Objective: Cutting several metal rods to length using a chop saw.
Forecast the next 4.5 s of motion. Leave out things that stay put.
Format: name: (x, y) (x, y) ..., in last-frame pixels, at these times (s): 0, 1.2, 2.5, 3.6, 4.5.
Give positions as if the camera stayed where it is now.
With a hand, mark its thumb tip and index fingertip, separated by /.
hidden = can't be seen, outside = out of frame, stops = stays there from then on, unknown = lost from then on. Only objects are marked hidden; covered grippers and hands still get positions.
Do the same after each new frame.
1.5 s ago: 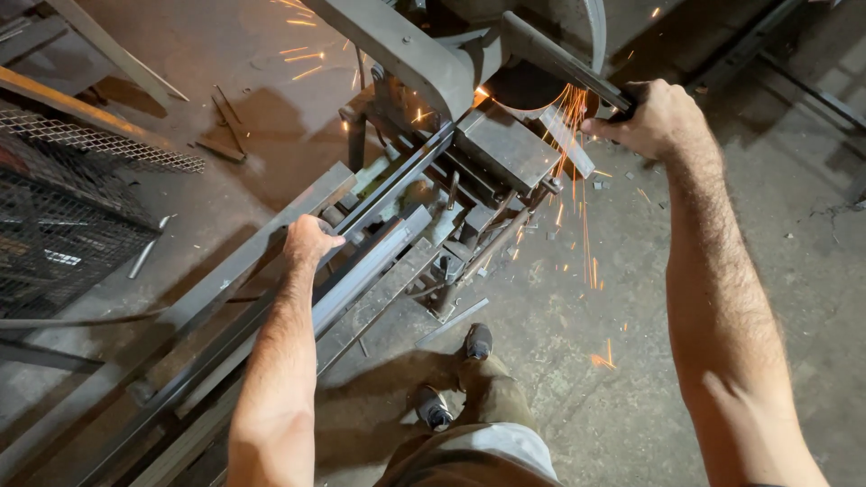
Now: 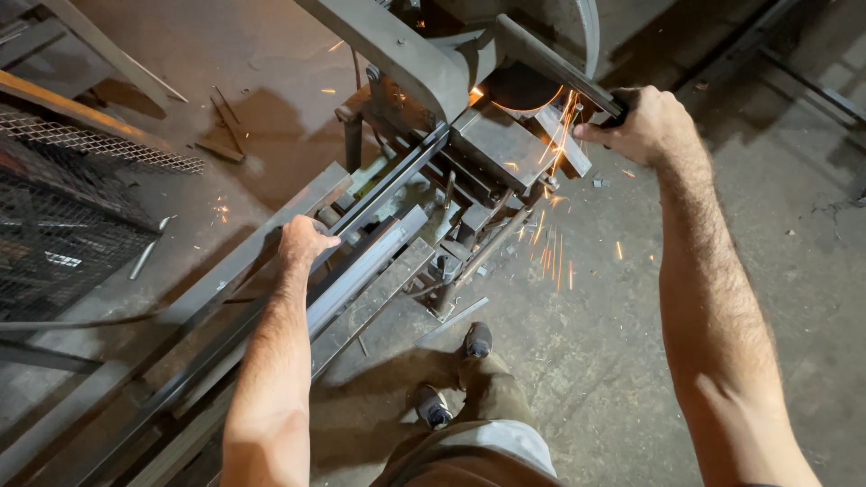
right hand: (574, 141)/(607, 111) (573, 146)/(603, 120) (576, 152)/(600, 129) (578, 159)/(602, 137) (579, 163)/(607, 148)

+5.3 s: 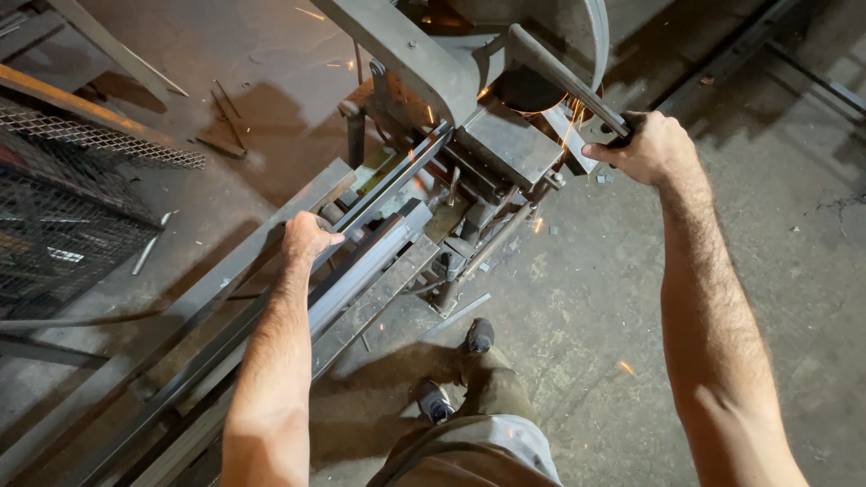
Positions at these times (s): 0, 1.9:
long dark steel bar: (275, 295) (243, 372)
left hand: (342, 239)/(329, 229) (231, 405)/(190, 411)

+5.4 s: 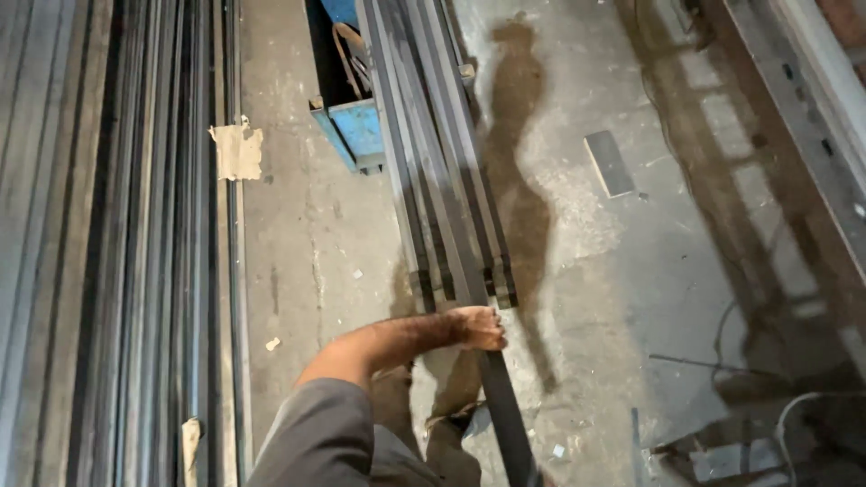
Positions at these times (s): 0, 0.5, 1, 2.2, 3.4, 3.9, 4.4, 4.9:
long dark steel bar: (467, 277) (466, 243) (469, 176) hidden hidden hidden hidden hidden
long gray steel bar: (724, 372) (724, 372) (724, 372) (724, 372) (724, 372) (777, 205) (849, 293) (840, 321)
left hand: (484, 353)/(495, 344) (490, 237)/(507, 227) (390, 368)/(384, 330) (581, 188)/(587, 172) (757, 165)/(792, 147) (758, 152)/(758, 148) outside/(856, 238) (853, 292)/(842, 278)

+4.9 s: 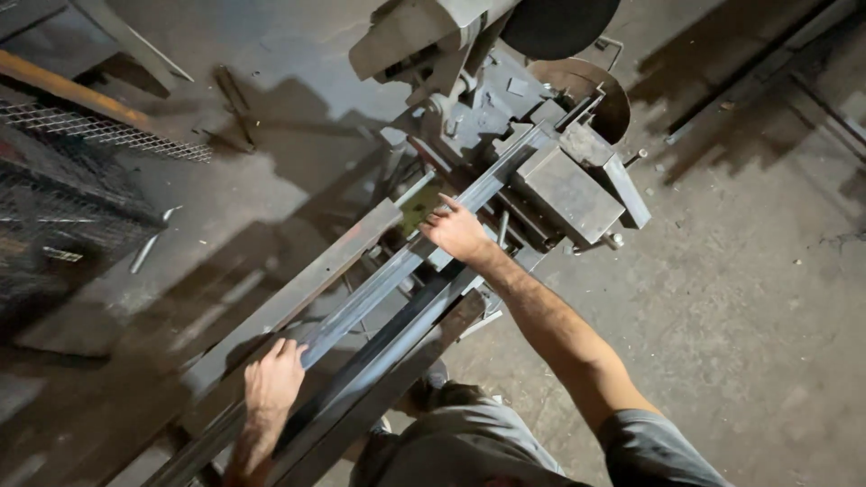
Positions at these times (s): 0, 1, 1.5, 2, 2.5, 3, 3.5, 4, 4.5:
chop saw head with handle: (487, 24) (482, 24) (486, 7) (522, 42) (533, 55) (534, 48) (532, 49) (534, 54) (526, 44)
long gray steel bar: (325, 334) (314, 347) (312, 350) (303, 337) (297, 321) (300, 311) (297, 309) (292, 309) (286, 299)
left hand: (303, 349)/(291, 358) (393, 289)/(372, 259) (391, 297)/(370, 261) (378, 286)/(356, 252) (378, 266)/(357, 230) (377, 264)/(358, 228) (376, 261)/(356, 228) (374, 259)/(350, 239) (366, 258)/(344, 238)
right hand: (436, 237)/(427, 228) (564, 9)/(581, 2) outside (835, 11)/(790, 11) (727, 137)/(767, 127) (660, 140)/(723, 110) (659, 141)/(717, 112) (659, 150)/(703, 114) (650, 148)/(710, 135)

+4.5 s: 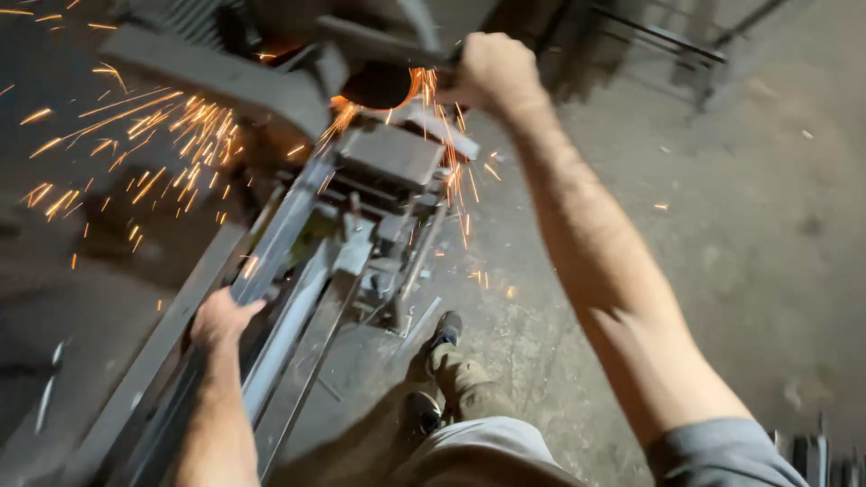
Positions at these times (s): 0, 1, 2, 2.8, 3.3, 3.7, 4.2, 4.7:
chop saw head with handle: (332, 57) (324, 68) (333, 75) (340, 84) (346, 84) (341, 87) (339, 85) (333, 80)
long gray steel bar: (189, 379) (196, 387) (197, 389) (201, 398) (195, 392) (188, 400) (201, 384) (217, 366)
left hand: (264, 306)/(237, 296) (268, 304)/(240, 294) (272, 306)/(238, 300) (272, 313)/(243, 302) (282, 313)/(250, 301) (276, 309)/(247, 301) (311, 238)/(273, 228) (321, 233)/(287, 223)
right hand: (435, 101)/(477, 73) (439, 107)/(480, 68) (449, 116)/(486, 81) (463, 134)/(495, 91) (460, 134)/(499, 92) (465, 126)/(503, 87) (464, 126)/(510, 92) (455, 131)/(498, 100)

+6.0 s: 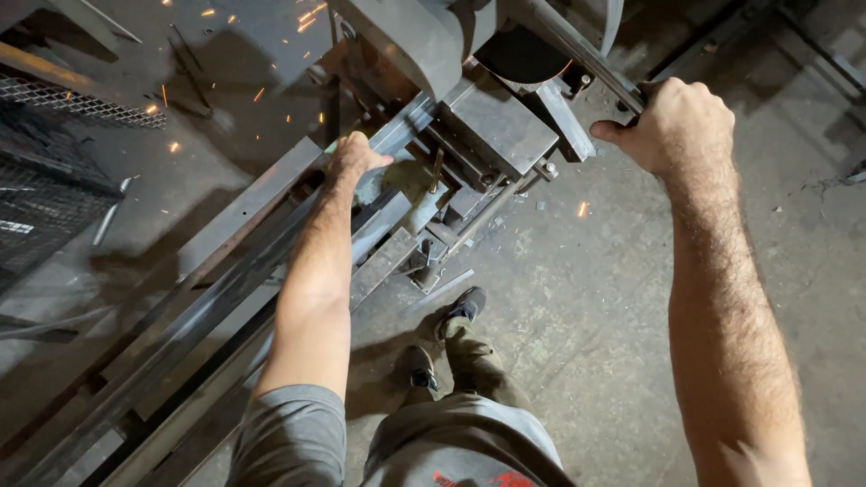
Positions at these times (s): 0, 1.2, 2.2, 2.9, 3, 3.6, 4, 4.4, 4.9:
right hand: (591, 140)/(659, 116) (593, 143)/(658, 121) (586, 150)/(632, 121) (582, 159)/(622, 127) (582, 159)/(622, 127) (577, 159)/(621, 130) (577, 162)/(621, 124) (583, 153)/(621, 123) (577, 159)/(620, 133)

